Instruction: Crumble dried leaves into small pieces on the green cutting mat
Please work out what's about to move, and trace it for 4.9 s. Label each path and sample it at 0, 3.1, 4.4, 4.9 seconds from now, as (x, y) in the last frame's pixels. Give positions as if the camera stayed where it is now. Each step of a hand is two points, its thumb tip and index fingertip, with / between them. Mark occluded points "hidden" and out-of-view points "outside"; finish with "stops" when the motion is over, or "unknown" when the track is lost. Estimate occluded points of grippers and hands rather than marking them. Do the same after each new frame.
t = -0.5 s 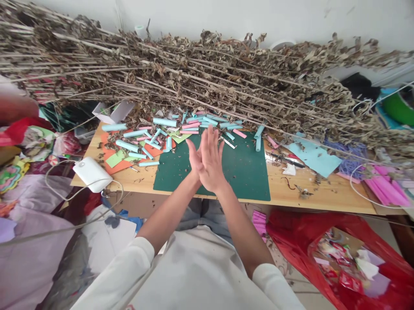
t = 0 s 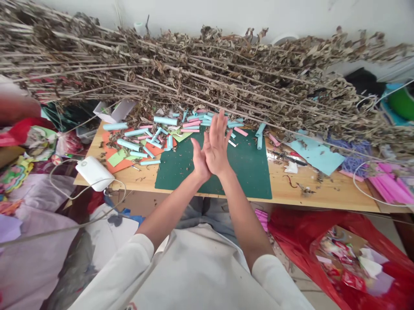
left hand: (190, 138)/(207, 126) (200, 134)/(216, 129) (213, 157)/(217, 153) (213, 157)/(214, 156)
right hand: (201, 148)/(216, 123) (236, 137)/(239, 105) (222, 161)/(221, 156) (220, 159)/(221, 156)

